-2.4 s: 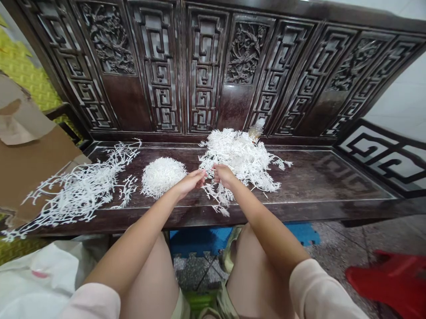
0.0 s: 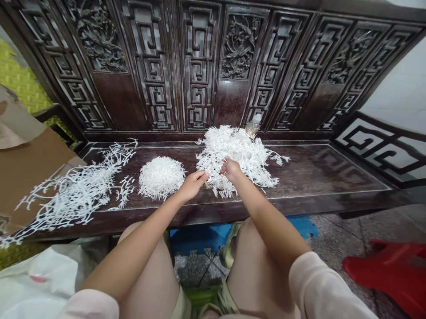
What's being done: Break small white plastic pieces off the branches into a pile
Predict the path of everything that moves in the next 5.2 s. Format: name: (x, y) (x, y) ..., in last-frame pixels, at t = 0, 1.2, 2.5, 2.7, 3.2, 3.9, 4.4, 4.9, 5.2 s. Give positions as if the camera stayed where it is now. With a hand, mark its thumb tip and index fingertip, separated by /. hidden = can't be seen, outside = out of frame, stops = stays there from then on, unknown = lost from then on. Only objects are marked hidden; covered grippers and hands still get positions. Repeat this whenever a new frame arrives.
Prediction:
white plastic branch: (223, 183) (198, 180) (196, 185) (203, 191) (208, 188) (198, 184) (200, 187) (201, 189) (203, 190)
left hand: (209, 174)/(202, 183) (200, 167)/(196, 168) (199, 169)/(197, 175) (197, 168)/(193, 177) (197, 165)/(193, 175) (164, 169)/(160, 174) (167, 163)/(167, 173) (183, 164)/(185, 167) (199, 172)/(197, 176)
right hand: (227, 156)/(224, 159) (207, 172)/(207, 175) (198, 171)/(201, 174) (198, 173)/(200, 174) (199, 168)/(203, 173) (202, 167)/(205, 172) (200, 169)/(199, 174) (197, 173)/(198, 178) (198, 174)/(198, 179)

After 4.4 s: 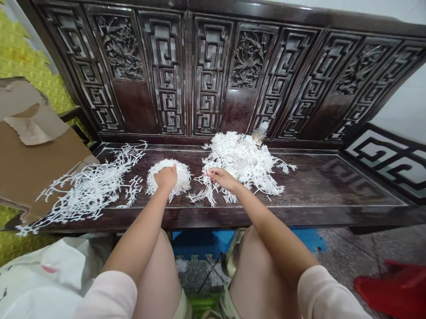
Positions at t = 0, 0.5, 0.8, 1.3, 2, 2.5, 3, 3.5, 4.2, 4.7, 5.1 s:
left hand: (175, 165)/(174, 175) (190, 167)/(192, 170) (206, 175)/(204, 180) (197, 170)/(195, 176) (187, 169)/(188, 169) (207, 171)/(209, 184) (209, 174)/(207, 181) (212, 178)/(209, 186) (209, 175)/(207, 183) (209, 177)/(208, 183) (210, 173)/(210, 179)
right hand: (207, 173)/(206, 178) (204, 176)/(205, 181) (205, 177)/(204, 182) (216, 173)/(219, 178) (211, 172)/(209, 175) (206, 173)/(208, 179) (207, 174)/(207, 178) (208, 173)/(210, 178) (207, 177)/(210, 182) (208, 180)/(209, 184) (209, 176)/(208, 180)

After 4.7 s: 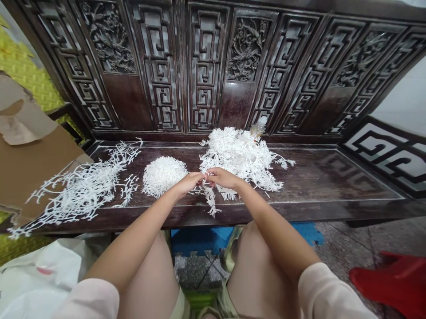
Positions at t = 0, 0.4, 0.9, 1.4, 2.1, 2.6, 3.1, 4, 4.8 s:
white plastic branch: (209, 193) (207, 193) (200, 197) (201, 195) (206, 192) (205, 191) (222, 181) (210, 193) (207, 193)
left hand: (206, 175)/(205, 181) (206, 171)/(206, 177) (205, 170)/(205, 178) (200, 167)/(200, 175) (202, 176)/(200, 182) (203, 174)/(196, 179) (187, 169)/(188, 173) (207, 173)/(205, 181) (206, 175)/(207, 181)
right hand: (204, 178)/(206, 182) (205, 174)/(204, 178) (207, 170)/(207, 172) (204, 169)/(205, 174) (203, 175)/(205, 180) (205, 172)/(205, 177) (229, 164)/(233, 169) (205, 174)/(205, 176) (203, 172)/(204, 177)

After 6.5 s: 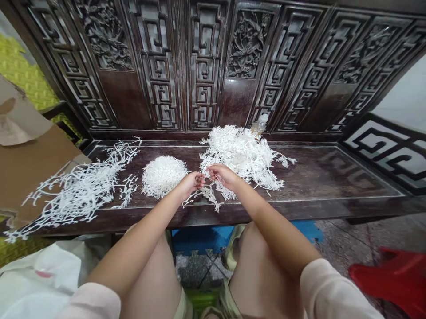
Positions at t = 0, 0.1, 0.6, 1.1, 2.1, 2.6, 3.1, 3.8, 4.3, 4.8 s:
white plastic branch: (208, 192) (208, 191) (207, 193) (229, 177) (207, 175) (208, 179) (208, 180) hidden hidden hidden
left hand: (201, 175)/(205, 176) (203, 176)/(207, 175) (209, 175)/(207, 181) (191, 169)/(191, 175) (194, 164)/(197, 167) (204, 170)/(202, 178) (203, 170)/(199, 179) (205, 167)/(203, 179) (185, 167)/(191, 167) (175, 168)/(179, 166)
right hand: (207, 168)/(208, 171) (207, 169)/(208, 171) (206, 166)/(209, 172) (233, 158)/(236, 158) (213, 168)/(216, 159) (206, 173)/(208, 164) (204, 173)/(205, 169) (225, 158)/(227, 154) (221, 162)/(222, 159) (222, 164)/(223, 160)

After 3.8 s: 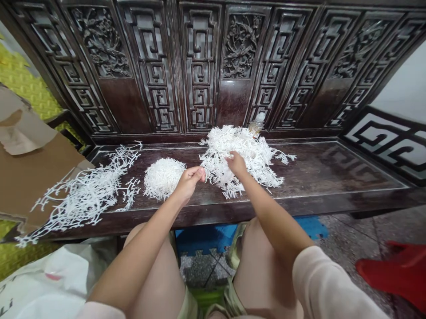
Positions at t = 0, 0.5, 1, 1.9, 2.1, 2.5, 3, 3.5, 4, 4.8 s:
left hand: (203, 167)/(202, 179) (184, 168)/(190, 168) (175, 169)/(179, 168) (214, 177)/(209, 184) (212, 178)/(208, 189) (214, 177)/(208, 187) (217, 179)/(211, 191) (164, 170)/(165, 173) (190, 174)/(192, 171) (209, 174)/(203, 187)
right hand: (224, 158)/(226, 154) (220, 162)/(221, 159) (221, 164)/(222, 160) (210, 163)/(212, 163) (209, 164)/(211, 163) (212, 163)/(211, 163) (230, 157)/(230, 157) (219, 162)/(220, 162) (211, 162)/(214, 160) (214, 161)/(214, 161)

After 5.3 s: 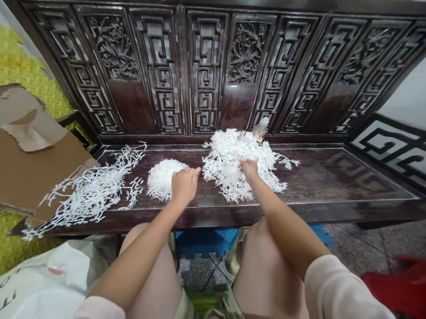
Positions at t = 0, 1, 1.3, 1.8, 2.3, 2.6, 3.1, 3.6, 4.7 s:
small white plastic sprig: hidden (211, 172) (210, 175) (208, 175) (209, 175) (208, 175) (210, 176) hidden (205, 182)
left hand: (198, 169)/(195, 181) (214, 178)/(213, 179) (210, 172)/(213, 175) (208, 172)/(208, 177) (208, 169)/(213, 181) (208, 168)/(210, 180) (205, 169)/(200, 183) (174, 162)/(171, 174) (202, 169)/(205, 176)

